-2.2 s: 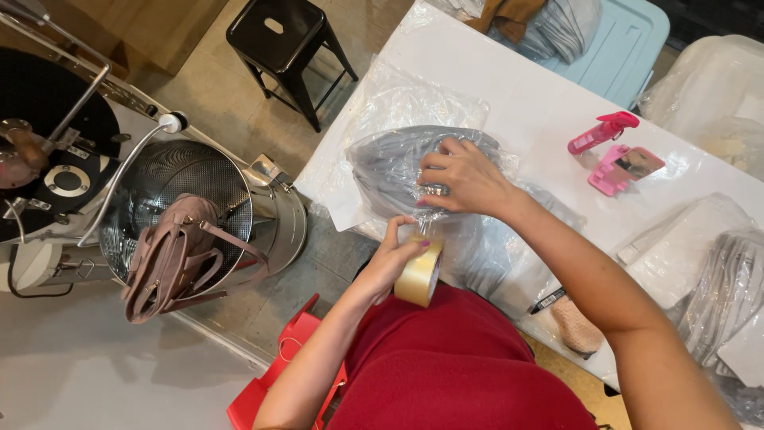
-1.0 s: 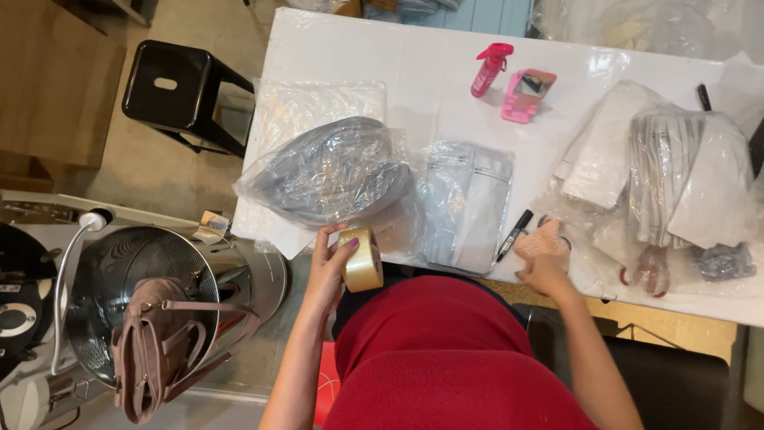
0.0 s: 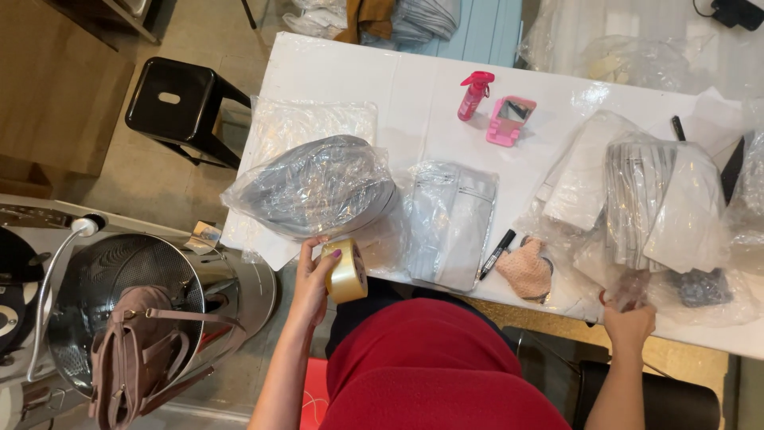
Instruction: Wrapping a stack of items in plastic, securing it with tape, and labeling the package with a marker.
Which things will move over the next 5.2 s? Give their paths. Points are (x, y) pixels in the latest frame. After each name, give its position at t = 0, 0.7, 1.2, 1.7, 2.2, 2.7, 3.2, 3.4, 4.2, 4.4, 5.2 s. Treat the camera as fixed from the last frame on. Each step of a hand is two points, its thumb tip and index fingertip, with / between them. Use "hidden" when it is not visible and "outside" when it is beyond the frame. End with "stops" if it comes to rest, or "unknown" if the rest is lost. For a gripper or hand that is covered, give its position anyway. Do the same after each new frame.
plastic-wrapped stack of white pouches: (315, 189) (315, 189) (315, 189) (315, 189) (315, 189) (315, 189) (315, 189) (315, 189) (294, 104) (295, 105) (311, 131)
roll of clear packing tape: (345, 271) (348, 273) (349, 272) (348, 275) (346, 276) (321, 287) (414, 227) (408, 175) (421, 139) stops
red-handled scissors: (630, 284) (646, 310) (585, 274) (418, 227) (374, 221) (472, 198) (469, 198) (460, 203) (463, 209) stops
left hand: (337, 252)/(328, 242) (341, 255)/(332, 244) (343, 255)/(336, 243) (340, 257)/(336, 244) (339, 260)/(334, 246) (327, 271)/(325, 261) (425, 222)/(419, 200) (434, 181)/(431, 157) (338, 82)/(333, 57) (295, 50)/(257, 8) (305, 65)/(315, 77)
right hand: (611, 300)/(638, 306) (630, 324)/(688, 336) (600, 310)/(616, 292) (443, 247)/(446, 235) (397, 233)/(407, 226) (489, 224)/(500, 198) (472, 223)/(489, 217) (457, 225)/(471, 225) (401, 167)/(416, 142) (305, 125)/(310, 90) (320, 147)/(334, 167)

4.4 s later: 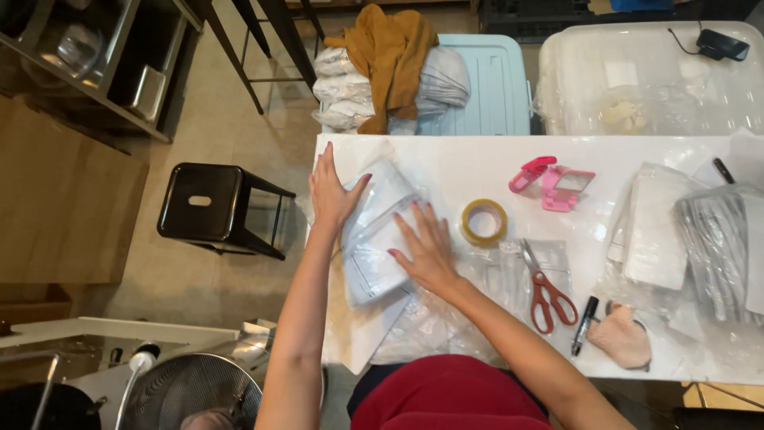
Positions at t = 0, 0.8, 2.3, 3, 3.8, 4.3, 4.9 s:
plastic-wrapped stack of white pouches: (382, 233) (385, 244) (382, 278) stops
black marker: (584, 325) (584, 325) (584, 325) (615, 323) (459, 364) (423, 343) (422, 324)
left hand: (370, 177)/(329, 143) (381, 188)/(377, 188) (396, 345)/(397, 348) (480, 368)/(470, 350) (446, 390)/(448, 379) (411, 370)/(411, 369) (409, 345)/(407, 344)
right hand: (392, 249)/(394, 216) (406, 267)/(414, 277) (434, 279)/(440, 260) (624, 351)/(626, 348) (448, 344)/(447, 364) (411, 322)/(413, 347) (420, 302)/(415, 329)

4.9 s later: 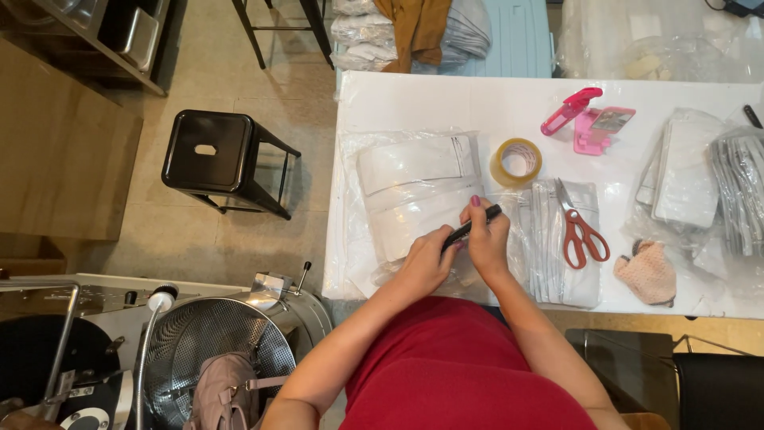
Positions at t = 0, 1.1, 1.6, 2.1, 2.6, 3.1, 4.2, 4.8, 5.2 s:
black marker: (470, 226) (666, 246) (492, 203) (469, 206) (474, 207) (480, 206) (488, 209) (497, 204) (492, 208)
left hand: (460, 243)/(456, 245) (466, 275)/(459, 277) (440, 239)/(417, 218) stops
right hand: (475, 196)/(467, 225) (745, 254)/(706, 269) (479, 188)/(480, 198) (450, 193)/(456, 206) (457, 194)/(460, 206) (467, 192)/(469, 205) (476, 193)/(478, 208) (478, 186)/(481, 197) (475, 194)/(477, 205)

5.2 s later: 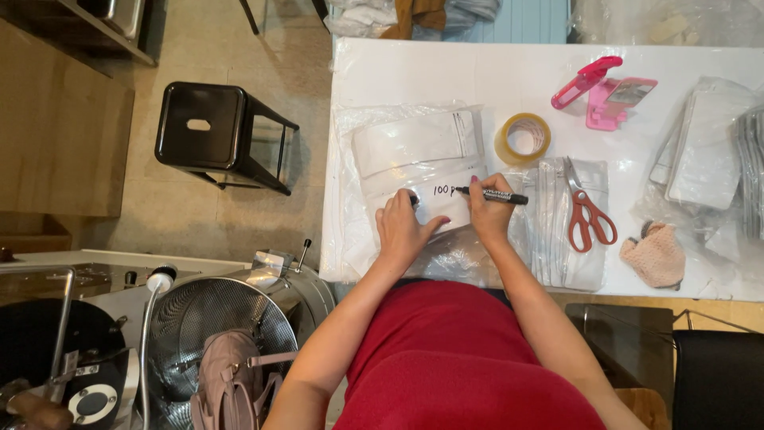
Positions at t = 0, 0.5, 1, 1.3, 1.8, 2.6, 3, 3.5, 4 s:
black marker: (493, 195) (499, 196) (477, 211) (501, 213) (523, 209) (506, 190) (485, 196) (486, 198) (492, 200)
right hand: (476, 177)/(478, 189) (484, 178)/(486, 193) (457, 192)/(463, 204) (494, 189)/(485, 200) (529, 188)/(514, 194) (492, 167)/(485, 182) (463, 178)/(468, 190) (465, 180)/(468, 194) (473, 180)/(476, 195)

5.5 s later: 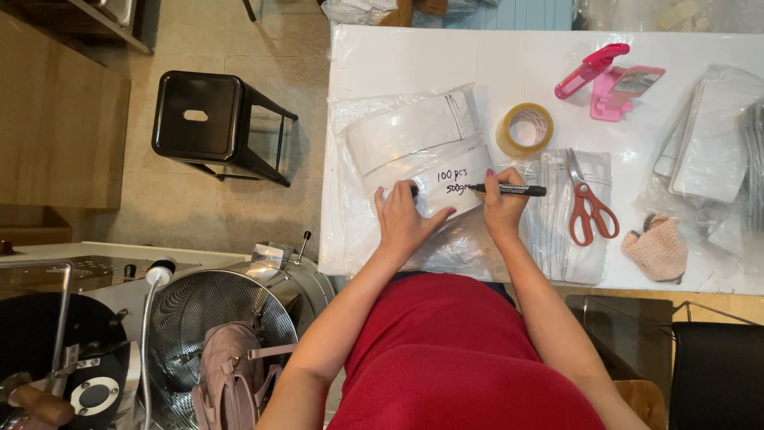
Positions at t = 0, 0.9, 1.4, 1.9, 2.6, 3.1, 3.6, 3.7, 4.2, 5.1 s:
black marker: (507, 189) (518, 189) (507, 205) (511, 202) (510, 203) (513, 202) (520, 203) (517, 203) (519, 201) (524, 204)
right hand: (493, 170)/(495, 187) (503, 171)/(504, 187) (489, 181)/(491, 200) (494, 178)/(494, 198) (494, 180)/(494, 198) (498, 180)/(498, 199) (505, 179)/(502, 197) (501, 180)/(500, 198) (504, 177)/(501, 198) (511, 183)/(510, 200)

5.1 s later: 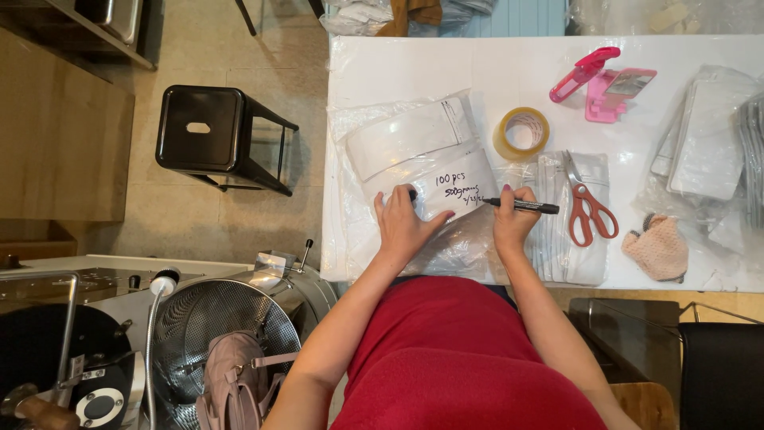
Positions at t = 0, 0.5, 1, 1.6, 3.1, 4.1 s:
black marker: (521, 205) (526, 197) (447, 194) (426, 199) (411, 207) (450, 279)
left hand: (448, 217)/(414, 194) (427, 202)/(417, 195) (421, 206)/(417, 197) (415, 209)/(413, 201) (412, 221)/(412, 204) (424, 259)/(440, 246)
right hand: (507, 184)/(507, 201) (518, 173)/(503, 190) (422, 184)/(433, 195) (401, 183)/(406, 171) (416, 225)/(415, 219) (442, 290)/(444, 282)

